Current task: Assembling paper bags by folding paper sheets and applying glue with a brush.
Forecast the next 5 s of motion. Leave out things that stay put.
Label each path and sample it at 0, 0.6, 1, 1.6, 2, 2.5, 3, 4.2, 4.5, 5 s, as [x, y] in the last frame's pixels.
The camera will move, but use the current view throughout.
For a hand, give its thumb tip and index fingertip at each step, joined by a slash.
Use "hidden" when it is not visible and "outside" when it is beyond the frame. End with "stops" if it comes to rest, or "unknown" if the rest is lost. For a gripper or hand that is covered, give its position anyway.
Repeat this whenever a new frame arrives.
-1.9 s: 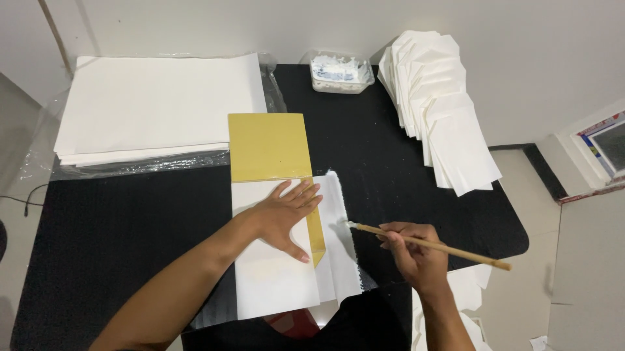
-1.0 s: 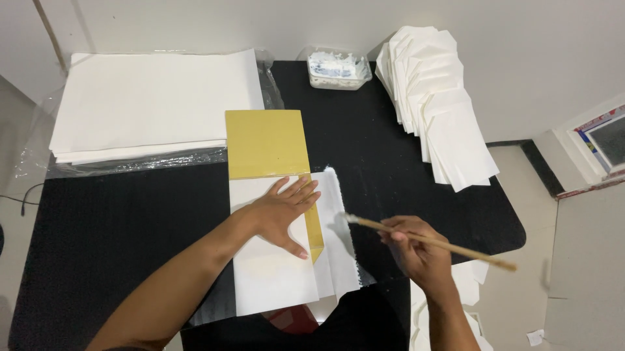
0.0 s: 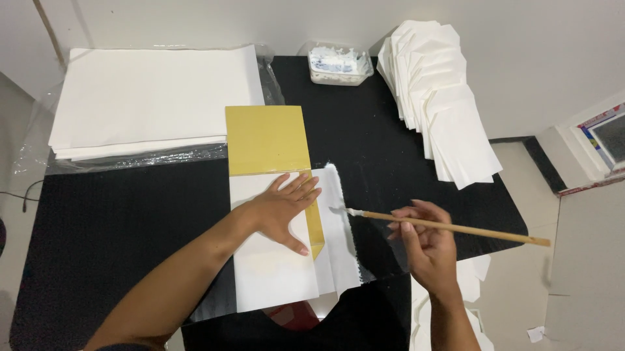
wooden glue brush: [448, 227] [405, 219] [418, 231] [450, 267] [438, 276] [436, 275] [471, 290] [445, 289] [460, 283] [441, 268]
left hand: [302, 255]/[317, 193] [310, 258]/[318, 193] [303, 255]/[318, 192] [304, 255]/[318, 192] [303, 254]/[317, 192] [303, 254]/[317, 192] [302, 258]/[317, 189] [301, 244]/[284, 205] stops
right hand: [405, 225]/[415, 200] [369, 213]/[371, 212] [380, 240]/[377, 241] [390, 253]/[397, 257] [385, 276]/[390, 283] [387, 268]/[385, 272] [419, 273]/[414, 271] [405, 297]/[399, 296] [410, 280]/[409, 273] [408, 287]/[403, 289]

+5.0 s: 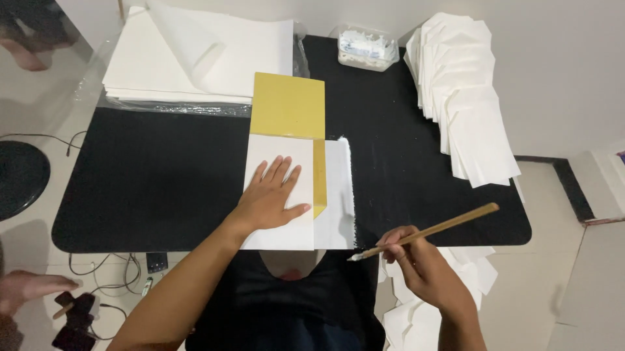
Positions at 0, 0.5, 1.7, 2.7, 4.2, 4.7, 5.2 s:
wooden glue brush: [424, 233] [422, 226] [405, 154] [407, 136] [412, 186] [405, 205] [409, 179]
right hand: [391, 247]/[387, 249] [385, 231]/[382, 233] [379, 166]/[376, 164] [382, 131]/[380, 131] [380, 187]/[381, 185] [381, 220]/[373, 228] [387, 196]/[385, 197]

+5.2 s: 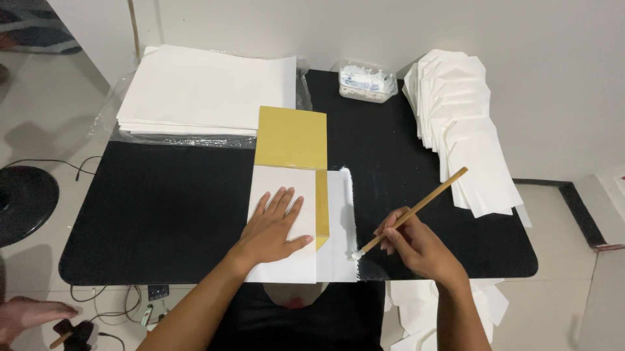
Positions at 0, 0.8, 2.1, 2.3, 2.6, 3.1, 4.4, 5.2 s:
wooden glue brush: [409, 214] [399, 153] [391, 213] [404, 208] [412, 208] [422, 206] [403, 163] [404, 185]
right hand: [388, 230]/[386, 231] [375, 162]/[377, 161] [376, 232]/[374, 226] [384, 228]/[383, 221] [399, 213]/[388, 210] [432, 195]/[426, 179] [407, 157]/[406, 154] [409, 178]/[405, 176]

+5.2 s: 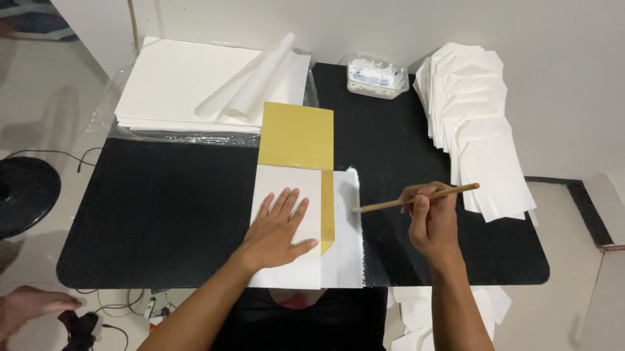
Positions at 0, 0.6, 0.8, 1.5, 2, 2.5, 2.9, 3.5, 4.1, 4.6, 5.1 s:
wooden glue brush: [416, 198] [411, 223] [408, 227] [438, 200] [425, 97] [409, 98] stops
left hand: [314, 241]/[304, 203] [314, 241]/[304, 203] [314, 241]/[304, 203] [316, 241]/[305, 203] [316, 242]/[306, 202] [316, 240]/[305, 201] [312, 240]/[303, 200] [325, 193]/[326, 178] [337, 182]/[330, 176] [336, 178]/[330, 178] [336, 171]/[336, 159]
right hand: [421, 192]/[417, 188] [419, 210]/[413, 202] [417, 213]/[409, 204] [449, 189]/[441, 179] [427, 91]/[434, 100] [396, 113]/[389, 133] [351, 301]/[342, 318] [344, 307]/[341, 288] [349, 288]/[339, 298] [340, 284]/[336, 291] [338, 282]/[337, 286]

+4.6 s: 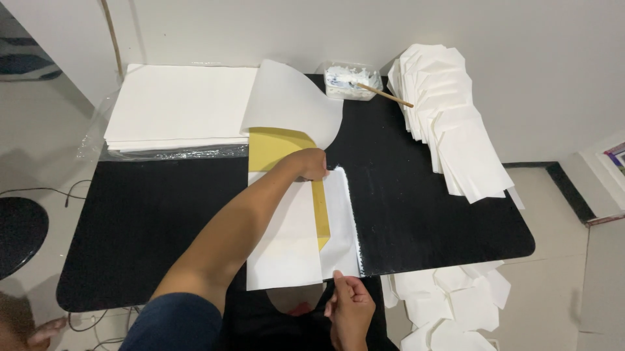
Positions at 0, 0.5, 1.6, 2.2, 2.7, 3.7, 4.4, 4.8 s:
left hand: [323, 174]/[318, 176] [323, 167]/[321, 157] [325, 170]/[323, 159] [283, 232]/[276, 193] unknown
right hand: [339, 274]/[336, 281] [336, 271]/[336, 276] [343, 238]/[382, 212] [333, 235]/[369, 205] [326, 236]/[362, 207] [335, 194]/[340, 208] [342, 256]/[360, 240] [344, 266]/[349, 257]

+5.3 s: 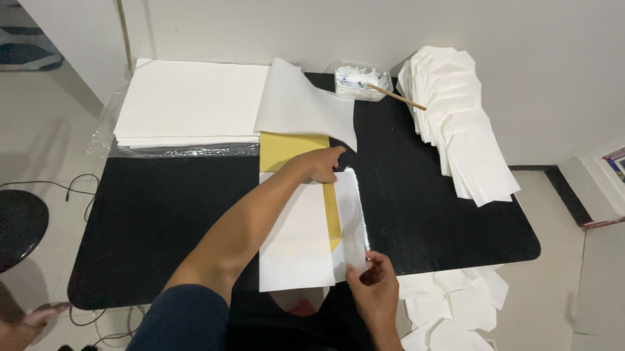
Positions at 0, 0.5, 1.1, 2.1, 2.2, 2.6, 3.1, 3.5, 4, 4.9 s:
folded white paper bag sheet: [311, 230] [310, 233] [308, 233] [303, 233] [305, 229] [301, 234] [299, 235] [290, 233] [292, 236] [288, 232]
thin white paper sheet: [304, 103] [304, 103] [304, 103] [304, 103] [304, 103] [304, 103] [304, 103] [304, 103] [304, 103] [315, 96]
left hand: [329, 180]/[341, 151] [331, 185]/[343, 164] [329, 183]/[333, 179] [315, 198]/[320, 170] [306, 215]/[297, 186] [293, 226]/[282, 187] [301, 211]/[290, 186] [299, 208]/[303, 183] [286, 151]/[260, 122] [264, 103]/[269, 93]
right hand: [349, 270]/[363, 257] [348, 273]/[369, 259] [346, 273]/[369, 259] [387, 251]/[363, 236] [397, 239]/[353, 229] [402, 217]/[345, 207] [382, 194]/[339, 186] [357, 194]/[328, 184] [327, 221]/[329, 205] [316, 225]/[322, 205]

